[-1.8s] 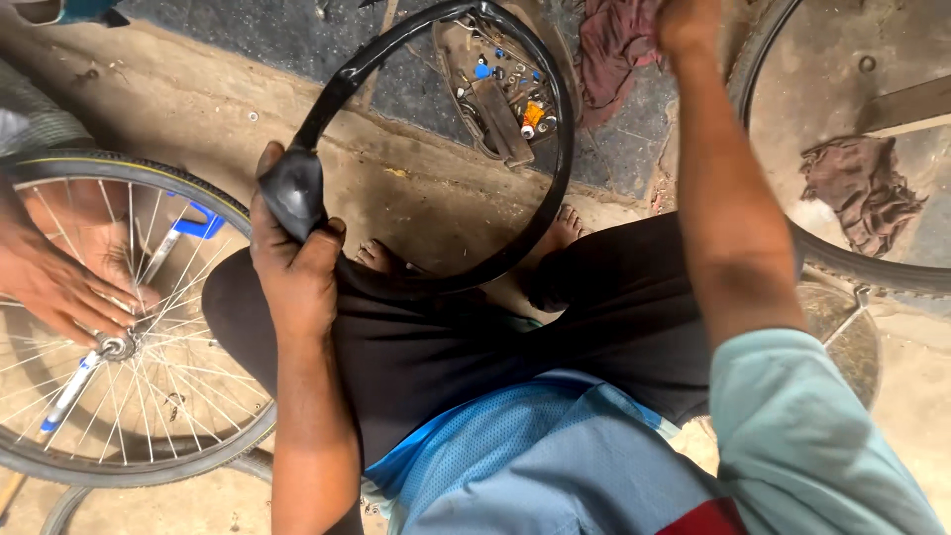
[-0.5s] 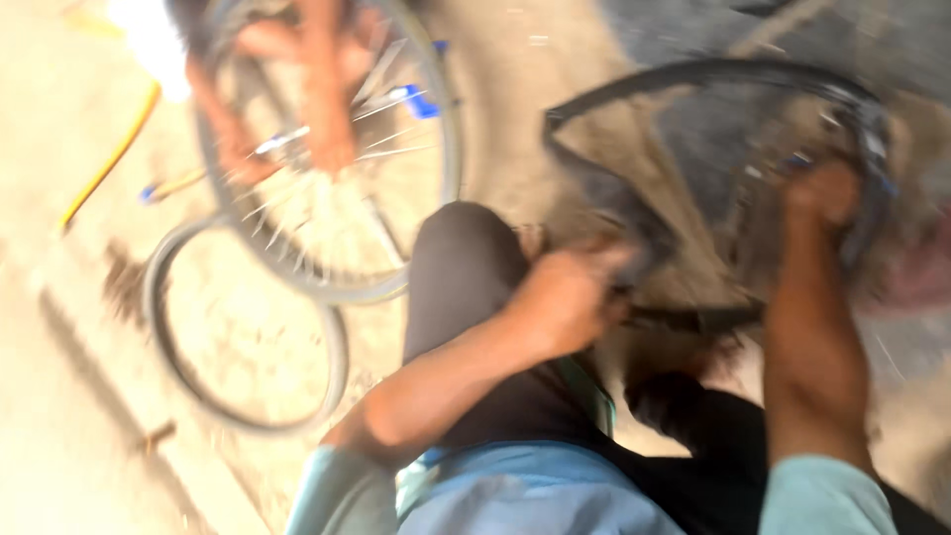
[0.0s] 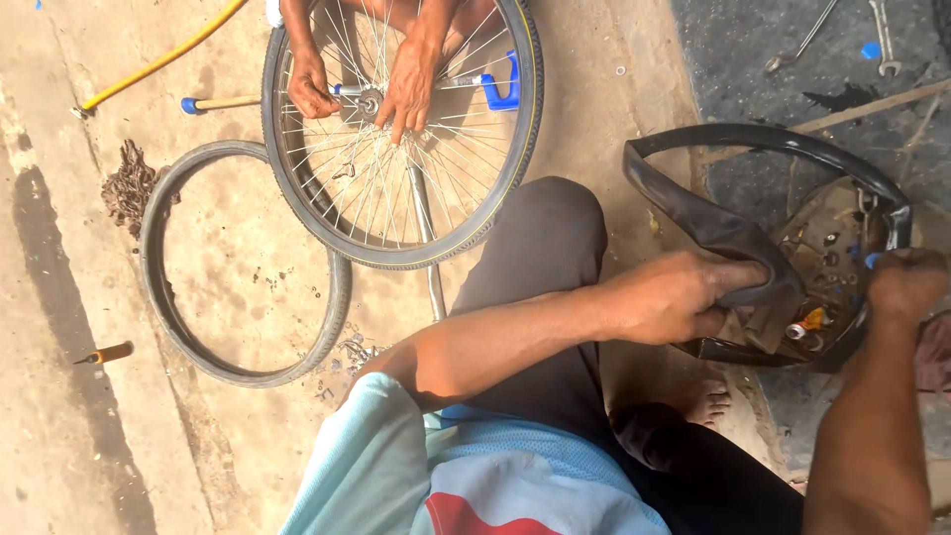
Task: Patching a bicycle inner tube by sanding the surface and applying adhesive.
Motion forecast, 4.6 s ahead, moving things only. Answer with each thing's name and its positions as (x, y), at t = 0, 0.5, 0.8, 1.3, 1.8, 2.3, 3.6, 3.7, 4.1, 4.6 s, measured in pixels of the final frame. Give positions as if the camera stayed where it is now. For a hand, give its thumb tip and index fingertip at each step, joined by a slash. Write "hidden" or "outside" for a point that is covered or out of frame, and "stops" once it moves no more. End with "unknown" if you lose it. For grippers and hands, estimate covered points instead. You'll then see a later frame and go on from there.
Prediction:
black bicycle inner tube: (750, 260) (856, 300) (857, 330) (839, 311) (820, 304) (810, 299) (794, 271) (791, 270) (795, 273) (788, 281)
small round tube patch: (872, 260) (910, 353) outside (945, 472) (935, 471) (913, 456) (904, 421) (903, 419) (894, 418) (875, 414)
left hand: (717, 319)/(767, 271) (800, 346)/(883, 299) (811, 377)/(881, 323) (794, 367)/(854, 320) (785, 362)/(836, 304) (777, 354)/(819, 310) (786, 332)/(807, 281) (785, 331)/(807, 279) (783, 331)/(804, 286) (770, 331)/(799, 300)

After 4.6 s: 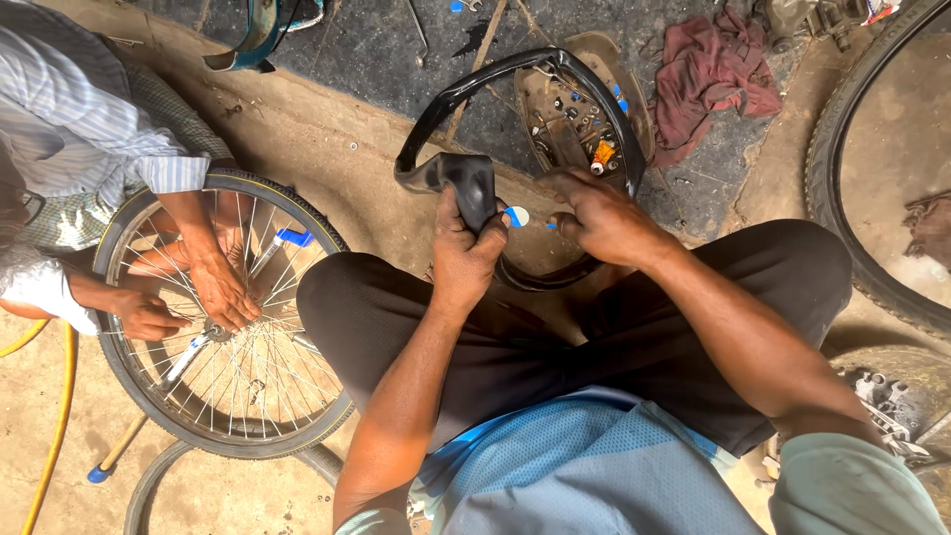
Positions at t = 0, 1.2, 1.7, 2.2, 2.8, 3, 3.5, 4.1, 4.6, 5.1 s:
black bicycle inner tube: (473, 187) (481, 184) (501, 207) (506, 206) (503, 201) (512, 200) (529, 207) (529, 203) (525, 201) (512, 196)
small round tube patch: (516, 217) (528, 222) (545, 192) (515, 227) (511, 215) (522, 215) (540, 220) (537, 221) (530, 217) (524, 212)
blue patch backing film: hidden (519, 223) (527, 271) (536, 275) (536, 264) (545, 261) (562, 273) (553, 266) (549, 263) (547, 255)
left hand: (503, 219)/(489, 189) (506, 223)/(494, 188) (520, 261)/(516, 203) (527, 268)/(523, 208) (521, 256)/(513, 193) (529, 254)/(522, 198) (548, 262)/(547, 213) (544, 261)/(541, 218) (536, 258)/(537, 217) (532, 249)/(533, 206)
right hand: (561, 218)/(538, 185) (541, 213)/(539, 221) (568, 199)/(569, 191) (532, 242)/(533, 232) (541, 255)/(527, 236) (548, 223)/(542, 211) (549, 198)/(532, 206) (545, 217)/(530, 209) (537, 225)/(526, 215) (538, 226)/(521, 216)

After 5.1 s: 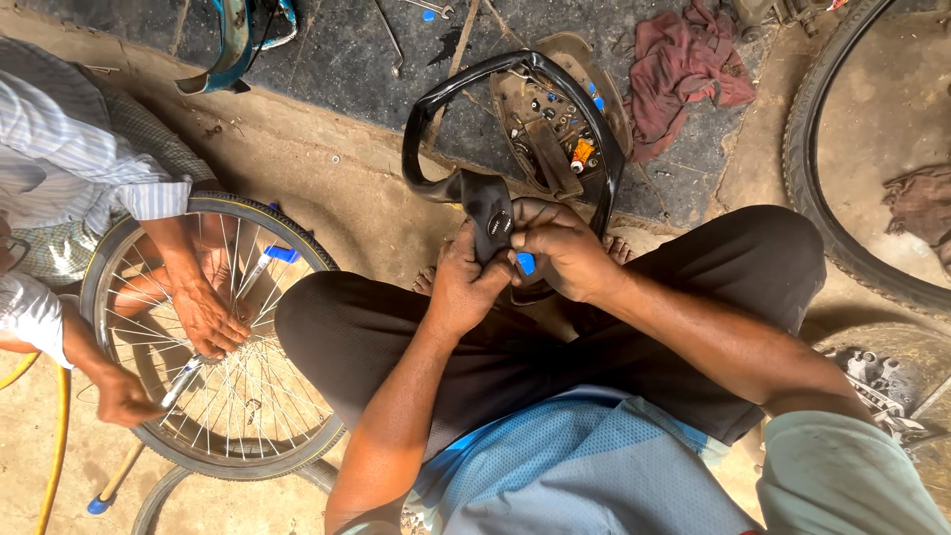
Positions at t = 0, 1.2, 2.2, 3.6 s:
black bicycle inner tube: (487, 208) (493, 212) (486, 216) (465, 215)
blue patch backing film: (525, 263) (526, 272) (519, 271) (555, 278)
left hand: (510, 258)/(509, 216) (510, 268)/(510, 223) (504, 264)/(506, 236) (506, 246)/(487, 237)
right hand: (514, 236)/(497, 226) (515, 224)/(496, 222) (507, 243)/(495, 240) (824, 92)/(811, 92)

